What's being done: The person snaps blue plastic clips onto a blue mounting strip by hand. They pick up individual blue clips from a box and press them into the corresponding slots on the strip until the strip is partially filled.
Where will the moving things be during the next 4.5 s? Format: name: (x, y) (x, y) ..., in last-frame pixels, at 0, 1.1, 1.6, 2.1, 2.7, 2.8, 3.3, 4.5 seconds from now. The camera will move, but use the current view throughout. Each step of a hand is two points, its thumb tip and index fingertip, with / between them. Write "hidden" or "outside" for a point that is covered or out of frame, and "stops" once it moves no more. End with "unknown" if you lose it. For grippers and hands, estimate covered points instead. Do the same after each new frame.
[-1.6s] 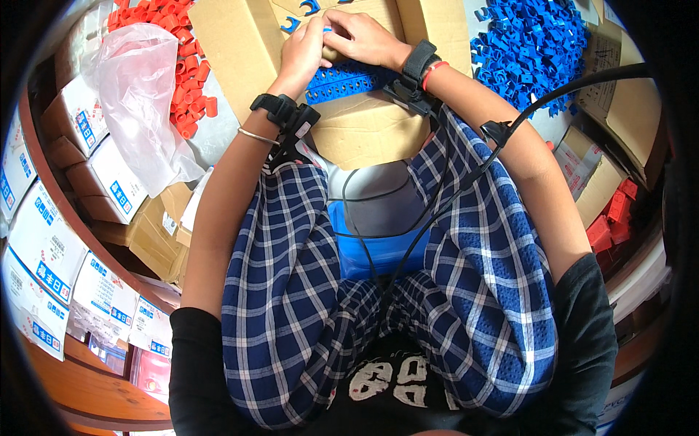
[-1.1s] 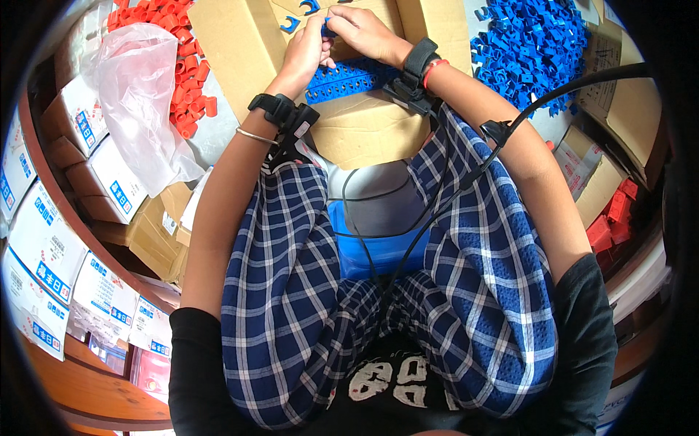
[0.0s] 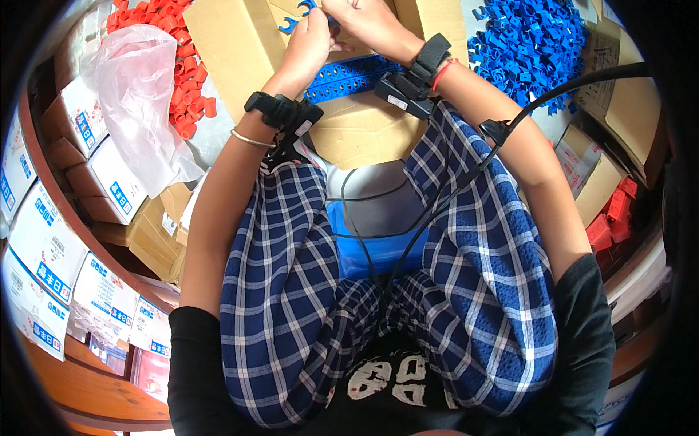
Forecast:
blue plastic clip: (330, 22) (333, 35) (340, 35) (333, 32) (337, 29) (336, 28) (336, 28) (340, 31)
left hand: (320, 4)/(344, 21) (329, 38)/(337, 40) (348, 40)/(333, 28) (337, 36)/(339, 27) (329, 27)/(340, 31) (329, 25)/(340, 31) (331, 21)/(340, 34) (334, 22)/(345, 36)
right hand: (322, 3)/(333, 32) (335, 45)/(326, 22) (345, 43)/(338, 24) (339, 37)/(336, 19) (337, 41)/(344, 24) (337, 39)/(348, 25) (338, 35)/(349, 28) (342, 29)/(347, 31)

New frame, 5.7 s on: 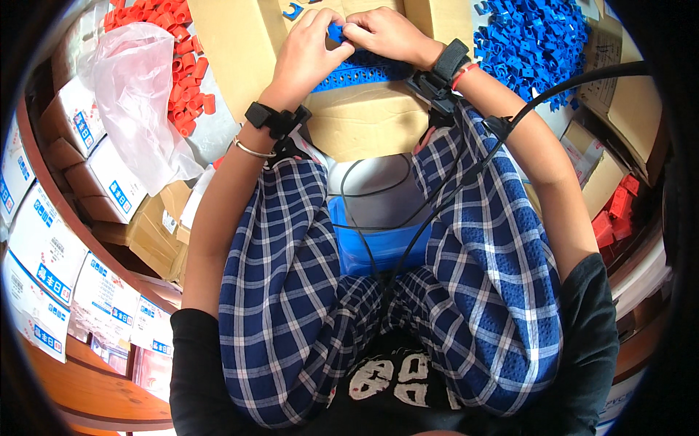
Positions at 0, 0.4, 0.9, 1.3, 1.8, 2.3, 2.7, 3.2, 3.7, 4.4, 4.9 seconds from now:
blue plastic clip: (334, 33) (335, 36) (335, 38) (334, 42) (334, 47) (333, 47) (330, 19) (332, 15) (330, 23) (331, 16) (329, 22)
left hand: (348, 43)/(339, 21) (346, 45)/(335, 25) (349, 46)/(331, 29) (349, 49)/(327, 32) (350, 50)/(330, 35) (349, 51)/(330, 36) (342, 23)/(324, 15) (336, 18)/(330, 19) (342, 29)/(328, 12) (330, 18)/(326, 14) (349, 26)/(336, 20)
right hand: (341, 31)/(347, 35) (341, 35)/(344, 34) (341, 32)/(342, 34) (340, 35)/(344, 36) (336, 41)/(342, 42) (336, 40)/(342, 43) (339, 20)/(342, 15) (337, 23)/(334, 11) (337, 23)/(335, 17) (335, 30)/(325, 5) (341, 29)/(326, 11)

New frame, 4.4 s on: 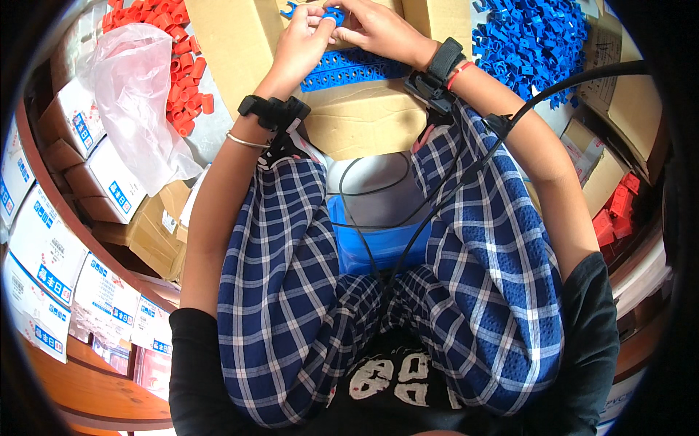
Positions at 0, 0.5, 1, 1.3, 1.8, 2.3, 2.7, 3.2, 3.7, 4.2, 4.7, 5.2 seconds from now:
blue plastic clip: (330, 15) (328, 21) (328, 22) (328, 22) (336, 31) (331, 17) (333, 21) (337, 17) (334, 15) (332, 14) (333, 22) (300, 52)
blue plastic clip: (339, 16) (336, 18) (335, 19) (336, 18) hidden hidden hidden (344, 31) (341, 30) (341, 18) (352, 20) (349, 33)
left hand: (330, 17)/(325, 14) (348, 25)/(335, 19) (346, 23)/(336, 26) (344, 26)/(332, 24) (353, 36)/(341, 27) (341, 21)/(333, 21) (342, 25)/(335, 20) (341, 21)/(329, 29) (333, 17)/(328, 28) (329, 22)/(330, 4) (335, 27)/(325, 22) (323, 11)/(320, 6)
right hand: (334, 29)/(325, 4) (340, 28)/(325, 10) (340, 30)/(332, 13) (339, 24)/(332, 10) (335, 21)/(348, 25) (335, 15)/(349, 23) (335, 17)/(346, 24) (335, 17)/(339, 25) (333, 16)/(337, 22) (337, 6)/(335, 15) (354, 14)/(360, 15) (355, 24)/(362, 22)

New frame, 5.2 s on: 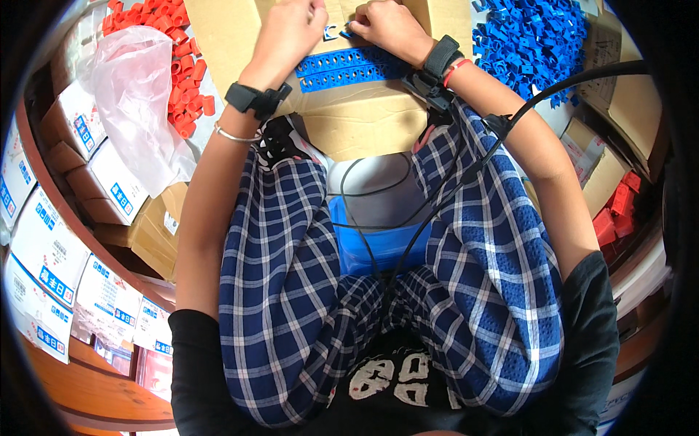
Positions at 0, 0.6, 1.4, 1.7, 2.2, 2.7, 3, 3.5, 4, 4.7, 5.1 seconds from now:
blue plastic clip: (346, 34) (331, 40) (311, 50) stops
blue plastic clip: hidden hidden hidden hidden hidden (347, 34) (339, 39) (327, 47) stops
blue plastic clip: (290, 11) (290, 11) (290, 11) (290, 11) (290, 11) (290, 11) (290, 11) (290, 11) (290, 11) (297, 10) (311, 17)
left hand: (320, 12)/(317, 8) (268, 0)/outside outside outside outside outside outside outside outside (271, 6)/outside (269, 6)/outside
right hand: (352, 25)/(359, 23) (335, 39)/(322, 34) (328, 42)/(310, 42) (324, 34)/(303, 32) (317, 40)/(300, 42) (347, 25)/(339, 21) (345, 35)/(343, 29) (333, 39)/(328, 29) (330, 43)/(319, 34) (316, 10)/(289, 0) (332, 32)/(297, 18)

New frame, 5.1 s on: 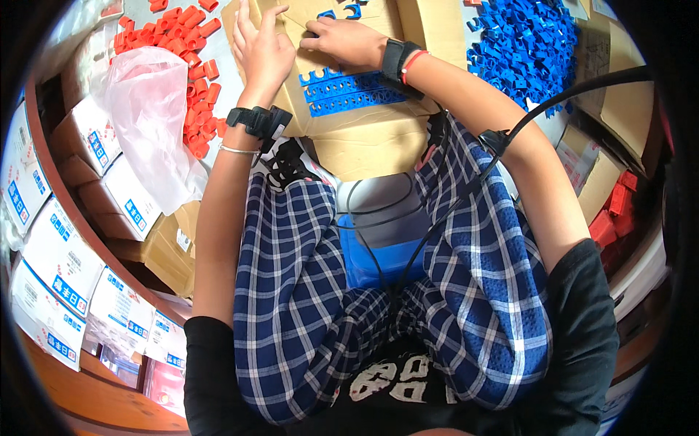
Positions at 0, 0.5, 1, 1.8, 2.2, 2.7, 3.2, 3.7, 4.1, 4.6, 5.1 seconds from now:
blue plastic clip: (317, 44) (333, 53) (348, 61) (348, 61) (346, 62) (348, 66) stops
right hand: (337, 57)/(304, 44) (341, 47)/(339, 45) (354, 62)/(342, 50) (367, 52)/(360, 45) (354, 51)/(352, 49) (360, 57)/(349, 58) (360, 62)/(347, 63) (358, 64)/(348, 64) (367, 55)/(365, 57) (361, 51)/(357, 55) (361, 57)/(349, 59)

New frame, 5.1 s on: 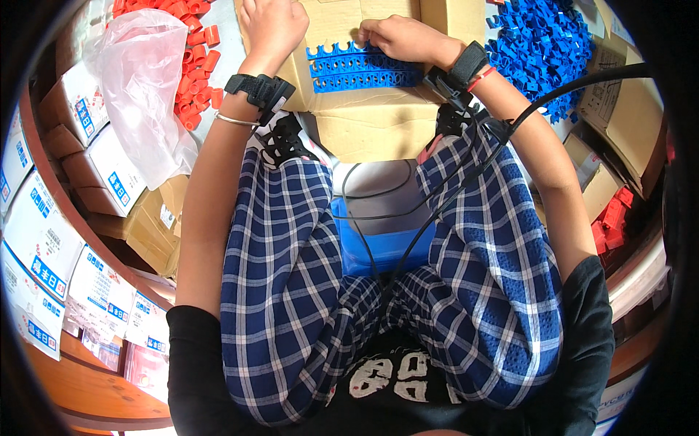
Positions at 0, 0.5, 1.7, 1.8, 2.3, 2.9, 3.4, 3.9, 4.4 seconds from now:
blue plastic clip: hidden hidden outside outside outside (389, 37) (389, 44) stops
right hand: (374, 37)/(361, 38) (367, 34)/(354, 32) (374, 18)/(359, 1) (373, 18)/outside (366, 16)/outside (397, 41)/(407, 45) (395, 26)/(388, 22) (395, 36)/(382, 35) (389, 34)/(378, 28)

